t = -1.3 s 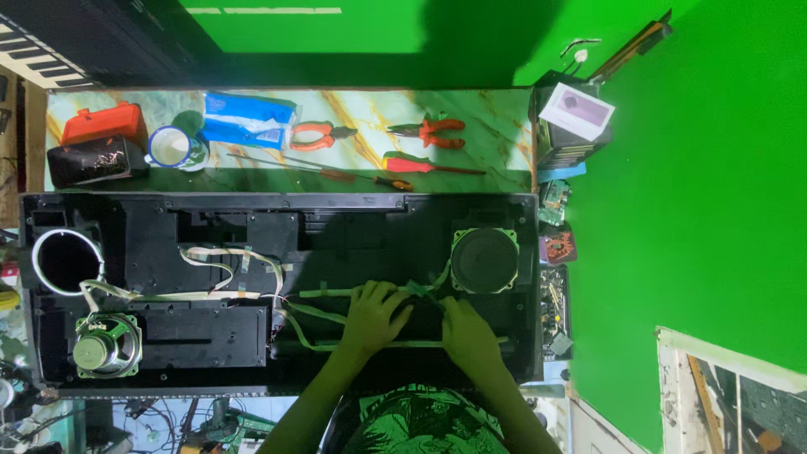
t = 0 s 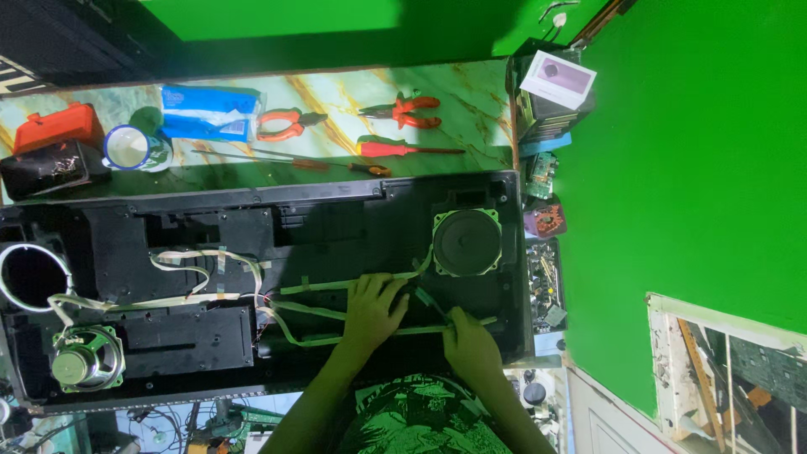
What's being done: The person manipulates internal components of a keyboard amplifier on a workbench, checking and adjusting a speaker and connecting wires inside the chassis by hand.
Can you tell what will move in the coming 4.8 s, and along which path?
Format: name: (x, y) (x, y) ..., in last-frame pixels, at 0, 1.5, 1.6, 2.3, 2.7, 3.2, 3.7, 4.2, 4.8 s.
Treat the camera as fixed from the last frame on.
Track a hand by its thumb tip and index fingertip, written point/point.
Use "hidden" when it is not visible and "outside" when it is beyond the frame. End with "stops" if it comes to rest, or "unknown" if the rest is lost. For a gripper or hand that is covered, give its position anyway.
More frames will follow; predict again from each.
teal toothbrush: (434, 306) (425, 301) (430, 306) (420, 320) (415, 325) (399, 329) (435, 318) (398, 320) (396, 300)
left hand: (406, 297)/(402, 280) (405, 298)/(401, 283) (406, 298)/(401, 285) (395, 313)/(392, 299) (387, 331)/(385, 318) (380, 341)/(378, 327) (375, 341)/(373, 325) (370, 335)/(366, 319) (355, 316)/(348, 304)
right hand: (448, 327)/(450, 319) (435, 327)/(438, 317) (442, 330)/(445, 319) (434, 341)/(441, 331) (433, 341)/(436, 334) (421, 351)/(413, 335) (450, 341)/(450, 326) (423, 335)/(416, 320) (414, 321)/(406, 302)

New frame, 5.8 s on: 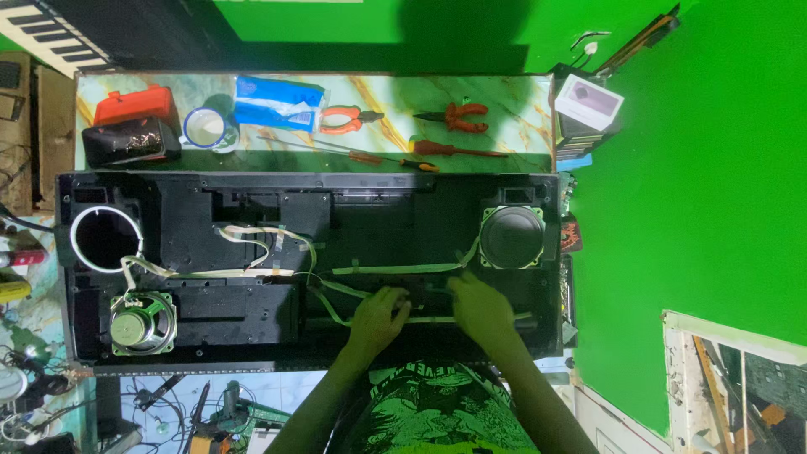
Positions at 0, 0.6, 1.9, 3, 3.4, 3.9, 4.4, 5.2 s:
teal toothbrush: (441, 289) (474, 297) (419, 289) (384, 284) (378, 287) (393, 282) (389, 286) (398, 298)
left hand: (408, 306)/(405, 295) (415, 304)/(412, 293) (395, 306)/(392, 295) (376, 292)/(373, 280) (379, 286)/(379, 278) (379, 287)/(376, 280) (380, 296)/(376, 277) (387, 302)/(386, 289)
right hand: (460, 301)/(454, 290) (491, 310)/(488, 298) (437, 303)/(432, 291) (403, 300)/(402, 291) (374, 291)/(374, 287) (387, 284)/(390, 277) (385, 290)/(387, 283) (407, 305)/(401, 298)

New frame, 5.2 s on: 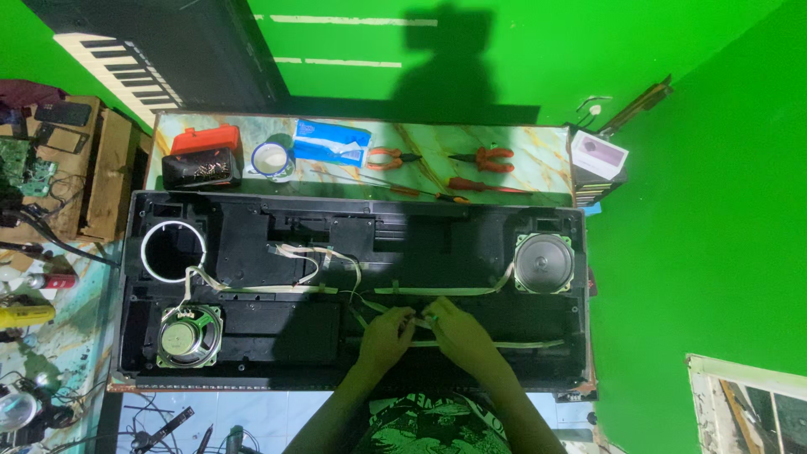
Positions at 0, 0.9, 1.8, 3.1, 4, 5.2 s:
teal toothbrush: (425, 317) (440, 330) (439, 350) (451, 343) (436, 341) (452, 333)
left hand: (412, 323)/(411, 311) (410, 341)/(413, 325) (408, 342)/(410, 330) (409, 337)/(409, 323) (402, 334)/(404, 324) (402, 333)/(401, 323)
right hand: (433, 323)/(427, 317) (447, 334)/(452, 322) (445, 367)/(449, 359) (462, 368)/(451, 342) (454, 369)/(445, 348) (471, 361)/(473, 354)

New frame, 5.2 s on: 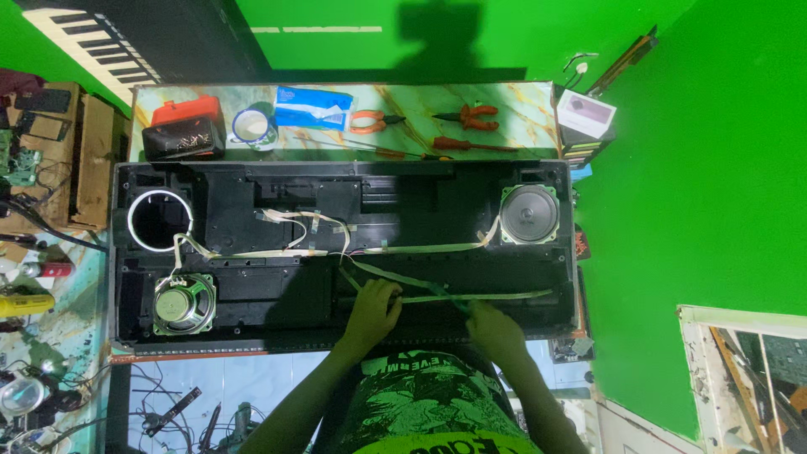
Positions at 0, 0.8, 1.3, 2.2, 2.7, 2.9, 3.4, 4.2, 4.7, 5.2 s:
teal toothbrush: (450, 299) (436, 300) (437, 307) (436, 302) (434, 302) (434, 302) (434, 306) (439, 309) (436, 306) (436, 299)
left hand: (400, 300)/(398, 291) (391, 298)/(390, 285) (401, 296)/(398, 289) (400, 298)/(398, 291) (397, 299)/(395, 288) (398, 301)/(397, 289) (398, 303)/(397, 290) (395, 301)/(396, 292) (390, 306)/(392, 297) (382, 311)/(384, 301)
right hand: (470, 323)/(472, 317) (452, 321)/(456, 302) (460, 321)/(458, 311) (459, 313)/(459, 305) (456, 313)/(458, 308) (457, 312)/(457, 305) (456, 313)/(458, 311) (458, 314)/(464, 312) (455, 312)/(462, 311) (455, 309)/(456, 303)

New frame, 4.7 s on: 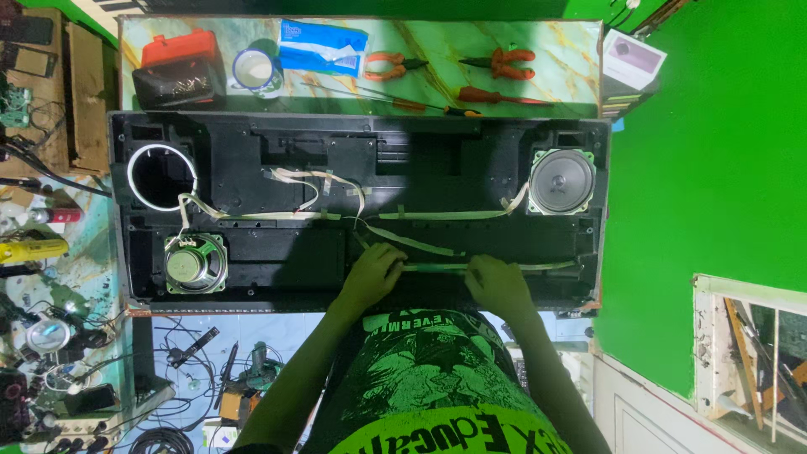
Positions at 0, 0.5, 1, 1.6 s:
right hand: (466, 275)/(473, 274) (467, 273)/(468, 265) (451, 266)/(449, 255) (458, 266)/(445, 259)

